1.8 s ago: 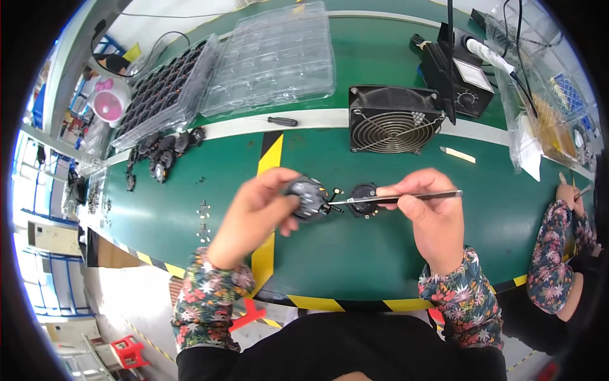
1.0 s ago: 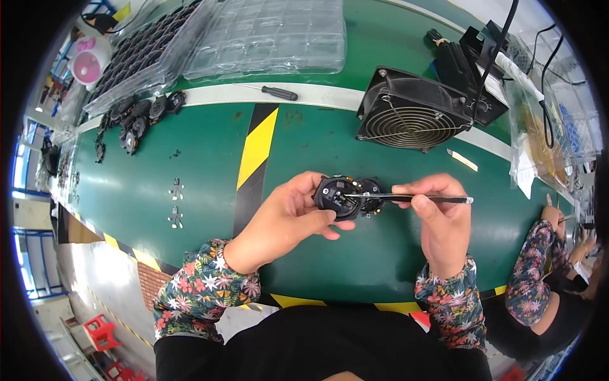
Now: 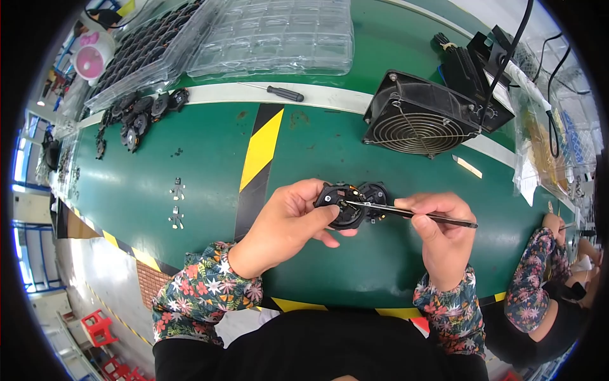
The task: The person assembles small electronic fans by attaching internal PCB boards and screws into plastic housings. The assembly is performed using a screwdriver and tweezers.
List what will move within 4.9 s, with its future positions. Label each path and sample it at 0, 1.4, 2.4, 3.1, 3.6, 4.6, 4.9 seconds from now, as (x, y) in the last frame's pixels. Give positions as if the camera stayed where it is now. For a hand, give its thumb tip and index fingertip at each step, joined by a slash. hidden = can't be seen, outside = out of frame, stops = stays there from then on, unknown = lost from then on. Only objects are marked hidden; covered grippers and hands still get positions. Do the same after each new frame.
metal tweezers: (412, 213) (411, 216) (408, 218) (407, 221) (401, 232) (414, 280) (406, 281)
round black plastic housing: (340, 206) (340, 203) (340, 205) (339, 203) (337, 205) (319, 199) (332, 184)
small flexible circuit board: (348, 199) (346, 196) (344, 197) (345, 197) (343, 199) (327, 204) (334, 192)
left hand: (339, 208)/(351, 198) (338, 211)/(352, 192) (338, 207)/(352, 198) (338, 205)/(349, 200) (339, 206)/(347, 203) (316, 196)/(335, 181) (327, 184)/(352, 161)
right hand: (417, 219)/(421, 210) (417, 223)/(415, 214) (412, 227)/(413, 218) (408, 228)/(410, 220) (401, 239)/(407, 231) (394, 248)/(384, 244) (385, 253)/(379, 243)

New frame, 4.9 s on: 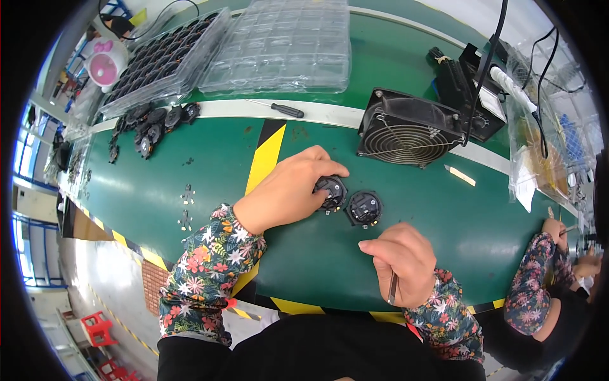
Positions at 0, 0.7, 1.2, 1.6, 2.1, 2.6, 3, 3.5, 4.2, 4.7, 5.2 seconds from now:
metal tweezers: (394, 281) (356, 274) hidden hidden hidden hidden (233, 243) (221, 223) (205, 225) (276, 246) (293, 237)
small flexible circuit board: (187, 194) (187, 194) (187, 194) (187, 194) (187, 194) (187, 194) (187, 194) (187, 194) (186, 210) (264, 232) (281, 221)
left hand: (325, 194)/(348, 172) (247, 193)/(250, 177) (185, 204)/(191, 189) (180, 205)/(187, 192) (180, 206)/(186, 191) (178, 215)/(185, 196) (190, 218)/(196, 198) (188, 215)/(196, 196) (165, 185)/(167, 164) (190, 118)/(195, 105) (192, 101)/(187, 99)
right hand: (374, 254)/(368, 245) (351, 280)/(351, 273) (253, 254)/(234, 242) (229, 252)/(226, 246) (226, 252)/(223, 248) (230, 256)/(220, 245) (243, 248)/(223, 242) (237, 231)/(213, 224) (231, 243)/(211, 237) (302, 281)/(293, 271) (314, 269)/(305, 264)

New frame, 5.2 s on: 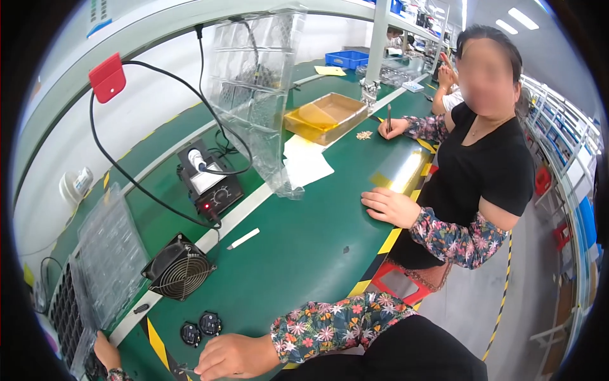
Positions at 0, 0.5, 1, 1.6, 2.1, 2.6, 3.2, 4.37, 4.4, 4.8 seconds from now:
metal tweezers: (192, 371) (204, 322) (221, 304) (227, 306) (228, 308) (227, 313) (227, 312) (227, 316) stops
round black plastic housing: (118, 344) (124, 345) (210, 343) (207, 342) (205, 347) (212, 351) (210, 344) stops
small flexible circuit board: (182, 369) (191, 347) (203, 323) (213, 331) (212, 334) (213, 340) (209, 336) stops
left hand: (111, 337)/(108, 337) (135, 362)/(127, 351) (211, 357)/(209, 343) (211, 344)/(203, 326) (210, 344)/(204, 340) (219, 349)/(208, 340) (215, 348)/(213, 328) (218, 349)/(221, 341) stops
right hand: (223, 378)/(212, 379) (209, 327)/(198, 323) (226, 300)/(224, 293) (230, 299)/(229, 290) (230, 301)/(230, 292) (230, 304)/(230, 295) (228, 308)/(229, 298) (229, 315)/(228, 306) stops

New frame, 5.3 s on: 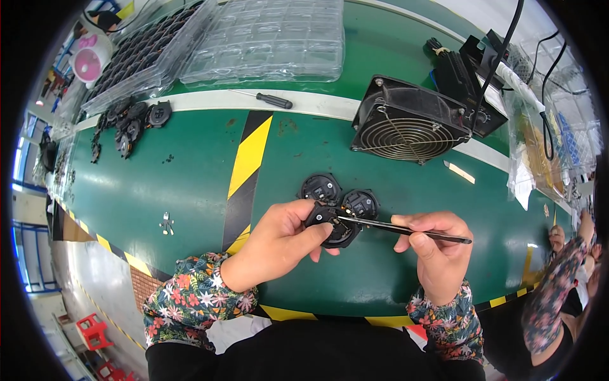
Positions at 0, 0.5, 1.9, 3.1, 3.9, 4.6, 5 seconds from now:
round black plastic housing: (332, 225) (331, 225) (332, 224) (333, 226) (324, 240) (270, 191) (274, 171)
small flexible circuit board: hidden hidden (340, 216) (338, 217) (339, 238) (275, 197) hidden
left hand: (333, 230)/(340, 231) (333, 228)/(340, 229) (334, 236)/(343, 226) (331, 230)/(339, 229) (325, 242)/(343, 227) (265, 192)/(287, 169) (274, 170)/(285, 146)

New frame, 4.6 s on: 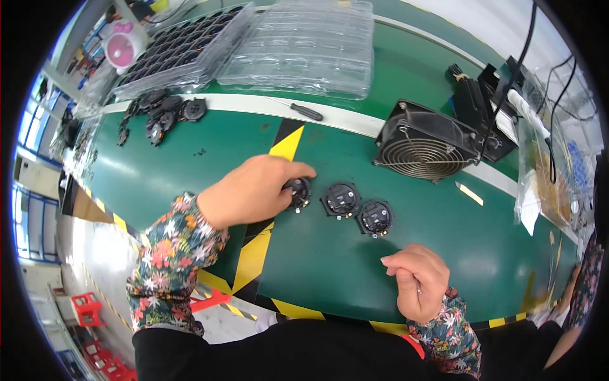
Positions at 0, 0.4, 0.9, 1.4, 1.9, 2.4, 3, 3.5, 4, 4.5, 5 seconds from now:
metal tweezers: hidden hidden (355, 280) (227, 244) (223, 237) (211, 248) (306, 261) (436, 224) (427, 229) stops
round black plastic housing: (296, 192) (301, 175) stops
round black plastic housing: (193, 110) (193, 110) (193, 110) (193, 110) (193, 110) (193, 110) (188, 84) (351, 209) (340, 231) (359, 229) (356, 228)
small flexible circuit board: (191, 212) (191, 212) (191, 212) (191, 212) (191, 216) (188, 228) (280, 236) (394, 206) (379, 219) (374, 218) (370, 217)
left hand: (290, 193)/(313, 175) (300, 174)/(312, 153) (196, 151)/(192, 127) (195, 221)/(196, 209) (196, 220)/(198, 210) (174, 184)/(174, 163) (192, 87)/(200, 78) (343, 211)/(358, 195) (339, 237)/(350, 212) (358, 238)/(367, 209) (355, 239)/(371, 208)
right hand: (399, 266)/(389, 262) (416, 275)/(403, 257) (351, 297)/(348, 289) (246, 252)/(221, 246) (242, 249)/(220, 243) (234, 269)/(216, 260) (332, 287)/(317, 282) (456, 232)/(448, 219) (456, 232)/(448, 223) (450, 235)/(443, 223) (444, 235)/(439, 223)

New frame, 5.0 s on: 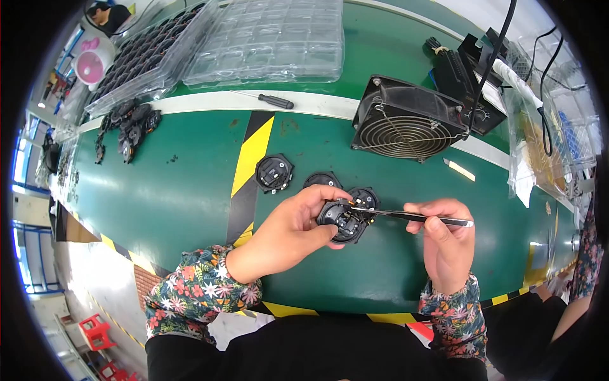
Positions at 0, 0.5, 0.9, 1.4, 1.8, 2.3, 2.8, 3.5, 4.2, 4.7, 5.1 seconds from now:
metal tweezers: (413, 216) (408, 222) (406, 224) (406, 225) (406, 226) (405, 229) (427, 221) (418, 224) (424, 215) (429, 221) (432, 226)
round black plastic housing: (341, 221) (339, 222) (339, 224) (339, 226) (339, 227) (338, 228) (333, 238) (326, 261) (346, 261) (356, 260) (357, 262)
small flexible circuit board: (352, 210) (348, 212) (347, 214) (346, 216) (345, 217) (344, 218) (344, 237) (326, 268) hidden hidden hidden
left hand: (340, 232)/(355, 197) (339, 233)/(355, 202) (338, 235)/(356, 205) (340, 228)/(357, 207) (339, 229)/(356, 210) (337, 230)/(353, 212) (338, 239)/(349, 225) (314, 265)/(338, 250) (328, 264)/(349, 257) (332, 279)/(353, 269) (337, 288)/(358, 269)
right hand: (436, 220)/(430, 207) (428, 225)/(421, 216) (423, 228)/(418, 219) unknown

